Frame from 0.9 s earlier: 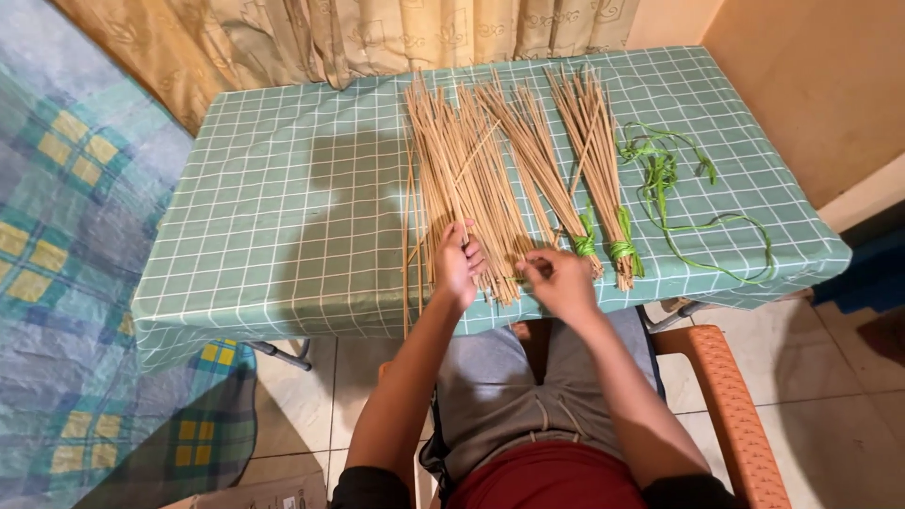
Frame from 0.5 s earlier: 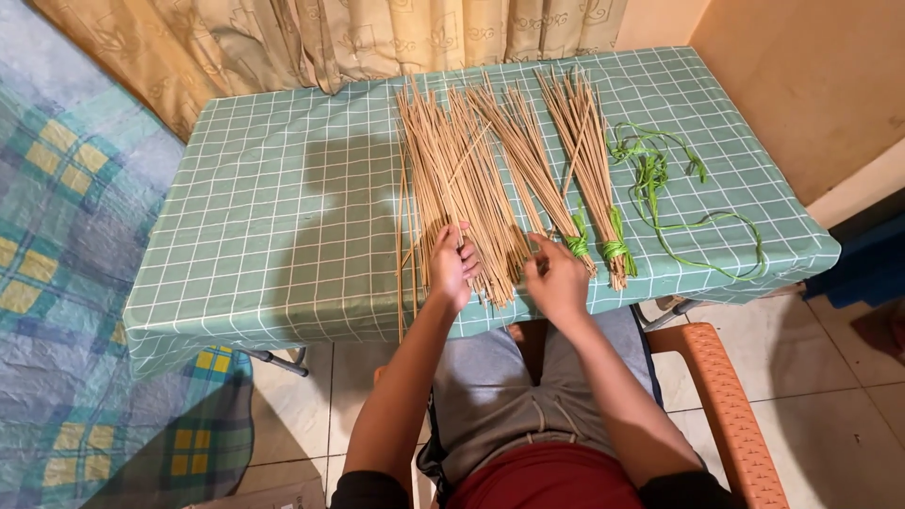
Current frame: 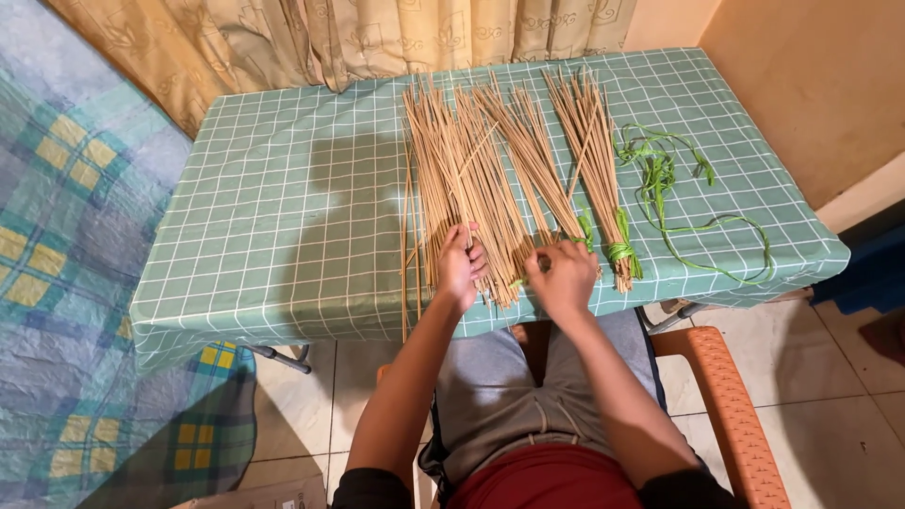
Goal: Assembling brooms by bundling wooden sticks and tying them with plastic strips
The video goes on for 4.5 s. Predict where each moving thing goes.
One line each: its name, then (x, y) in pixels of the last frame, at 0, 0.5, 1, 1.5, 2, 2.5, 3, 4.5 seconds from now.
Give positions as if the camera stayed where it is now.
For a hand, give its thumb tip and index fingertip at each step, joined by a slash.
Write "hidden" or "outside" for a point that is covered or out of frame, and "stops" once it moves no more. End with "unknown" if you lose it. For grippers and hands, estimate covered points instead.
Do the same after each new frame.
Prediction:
untied bunch of thin wooden sticks: (447, 180) (449, 180) (451, 179) (476, 178) (447, 177) (444, 173) (438, 172) (445, 178)
few thin wooden sticks: (526, 184) (528, 184) (540, 171) hidden hidden hidden hidden hidden
left hand: (460, 226)/(474, 226) (461, 227)/(475, 227) (462, 226)/(476, 227) (485, 218)/(506, 231) (454, 219)/(477, 231) (469, 222)/(485, 218) (458, 219)/(473, 220) (464, 229)/(476, 229)
right hand: (530, 256)/(534, 255) (533, 262)/(538, 262) (552, 239)/(552, 242) (501, 266)/(503, 263) (535, 252)/(542, 237) (487, 286)/(488, 259) (515, 267)/(511, 260) (579, 238)/(578, 247)

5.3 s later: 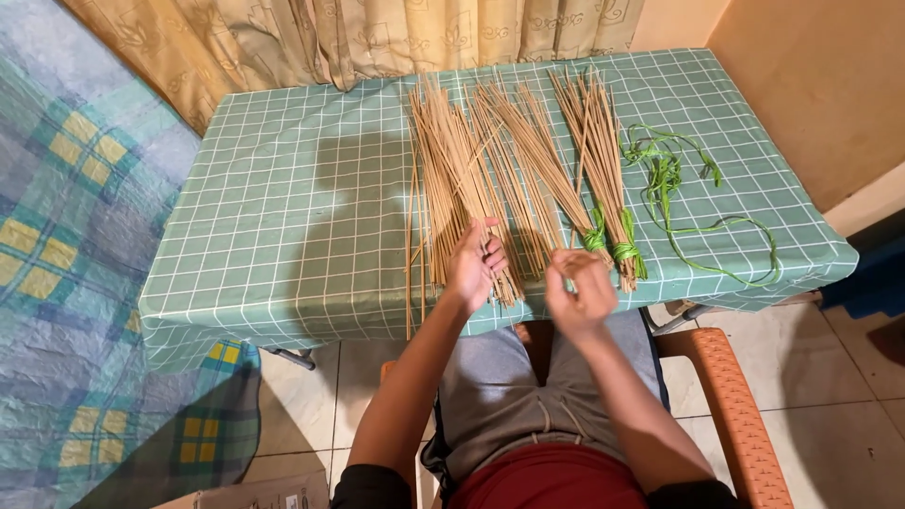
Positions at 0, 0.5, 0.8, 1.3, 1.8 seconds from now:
untied bunch of thin wooden sticks: (455, 177) (433, 182) (429, 188) (444, 174) (446, 175)
left hand: (471, 222)/(497, 221) (462, 217)/(478, 226) (447, 215)/(466, 222) (464, 221)/(483, 230) (467, 221)/(482, 232)
right hand: (557, 258)/(552, 268) (493, 291)/(494, 293) (491, 297)/(491, 287) (526, 267)/(530, 263) (552, 265)/(549, 259)

